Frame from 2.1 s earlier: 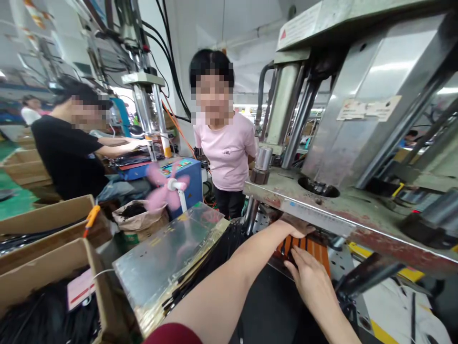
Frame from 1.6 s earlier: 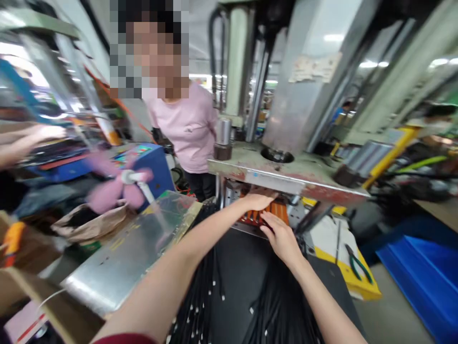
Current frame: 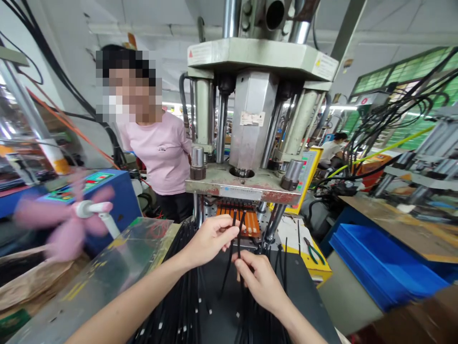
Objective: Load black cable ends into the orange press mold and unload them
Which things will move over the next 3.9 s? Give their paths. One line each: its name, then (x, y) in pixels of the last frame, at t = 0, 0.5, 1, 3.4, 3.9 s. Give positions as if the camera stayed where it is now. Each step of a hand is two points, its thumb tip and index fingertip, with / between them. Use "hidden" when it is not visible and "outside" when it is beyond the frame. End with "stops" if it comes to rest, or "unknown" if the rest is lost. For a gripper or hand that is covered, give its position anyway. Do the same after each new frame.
flat black cable: (230, 253) (245, 229) (254, 208) (251, 212) (251, 212)
flat black cable: (238, 253) (248, 230) (256, 210) stops
left hand: (240, 229)/(236, 242) (257, 215)/(248, 219) (250, 238)/(255, 233) unknown
right hand: (236, 260)/(231, 268) (238, 263)/(241, 272) (251, 216)/(251, 220) unknown

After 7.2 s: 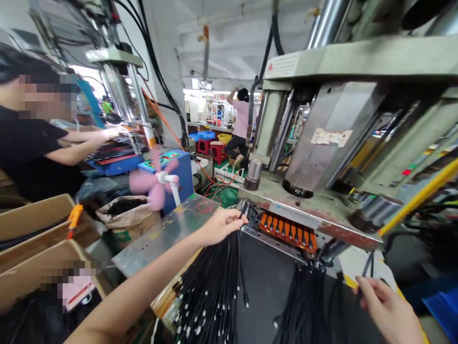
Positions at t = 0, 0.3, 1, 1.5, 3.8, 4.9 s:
bunch of black cables: (286, 227) (286, 227) (286, 227) (286, 227) (280, 229) (184, 235)
flat black cable: (240, 260) (274, 267) (238, 261) (225, 243) hidden (218, 248)
flat black cable: (365, 275) (299, 273) (241, 260) (227, 243) hidden (219, 247)
left hand: (244, 222)/(247, 225) (292, 249)/(294, 253) (231, 218)/(224, 224) (209, 214)/(196, 204) (273, 216)/(270, 216) (190, 237)/(195, 227)
right hand: (356, 274)/(353, 288) (298, 277)/(291, 276) (258, 317)/(266, 321) (277, 241)/(273, 235) (292, 219)/(291, 220) (273, 285)/(270, 281)

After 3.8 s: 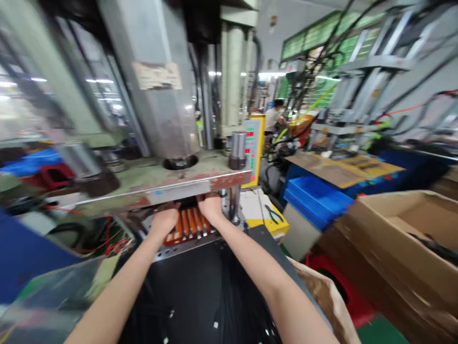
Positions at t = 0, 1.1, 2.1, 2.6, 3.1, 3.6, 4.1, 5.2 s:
bunch of black cables: (188, 212) outside outside stops
flat black cable: hidden hidden (173, 230) (173, 216) (173, 229) (170, 222) stops
flat black cable: hidden hidden (160, 235) (169, 217) (167, 231) (166, 224) stops
flat black cable: hidden hidden hidden hidden hidden (110, 312) outside (177, 203)
flat black cable: hidden hidden hidden hidden hidden (234, 257) (99, 330) (179, 203)
left hand: (181, 203)/(181, 204) outside (168, 245)/(173, 240) (180, 247)/(179, 224) (175, 204)/(179, 202) (116, 257)/(121, 262) (157, 263)/(167, 263) (187, 257)/(192, 234)
right hand: (199, 193)/(201, 194) (202, 275)/(201, 272) (168, 218)/(176, 221) (179, 207)/(180, 206) (188, 219)/(191, 218) (234, 237)/(240, 242) (164, 270)/(169, 286) (188, 211)/(185, 212)

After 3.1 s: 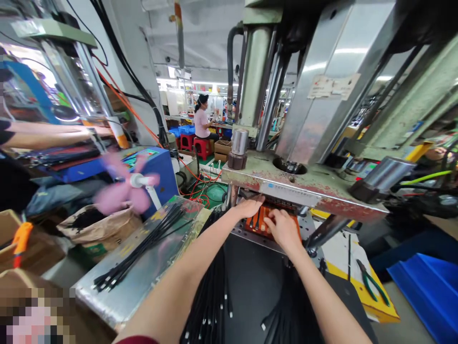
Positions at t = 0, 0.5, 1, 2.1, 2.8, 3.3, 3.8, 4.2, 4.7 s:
flat black cable: hidden (213, 251) (265, 275) (281, 205) (267, 224) (272, 219) stops
flat black cable: hidden (309, 293) (280, 280) (283, 206) (273, 226) (279, 221) stops
flat black cable: hidden hidden hidden hidden hidden (212, 249) (228, 262) (322, 284) (306, 218)
flat black cable: hidden hidden hidden hidden hidden (329, 326) (338, 269) (324, 284) (308, 219)
left hand: (264, 201)/(263, 200) (211, 214)/(211, 219) (268, 248)/(271, 253) (259, 252)/(270, 237) (269, 210)/(270, 206) (212, 216)/(207, 224) (243, 232)/(239, 233) (317, 258)/(302, 261) (315, 222)/(311, 213)
right hand: (269, 220)/(271, 221) (307, 270)/(311, 281) (267, 257)/(263, 271) (270, 213)/(267, 212) (289, 228)/(288, 228) (325, 290)/(326, 293) (336, 267)/(334, 270) (304, 257)/(299, 270) (279, 221)/(278, 228)

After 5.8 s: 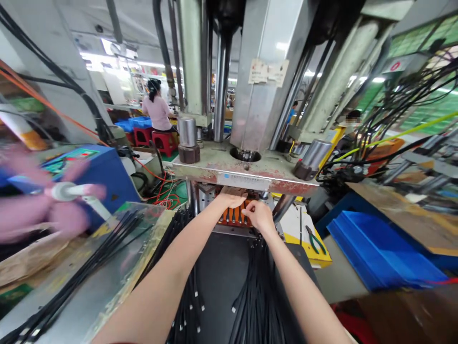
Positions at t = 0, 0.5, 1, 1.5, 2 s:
flat black cable: hidden (190, 254) (200, 264) (231, 268) (256, 217)
flat black cable: hidden (281, 286) (291, 280) (291, 271) (260, 217)
left hand: (248, 194)/(247, 193) (180, 222)/(174, 224) (208, 227)/(211, 226) (257, 229)/(252, 234) (266, 197)/(266, 201)
right hand: (244, 210)/(246, 212) (278, 254)/(278, 253) (291, 242)/(298, 248) (286, 240)/(281, 244) (252, 245)/(257, 257)

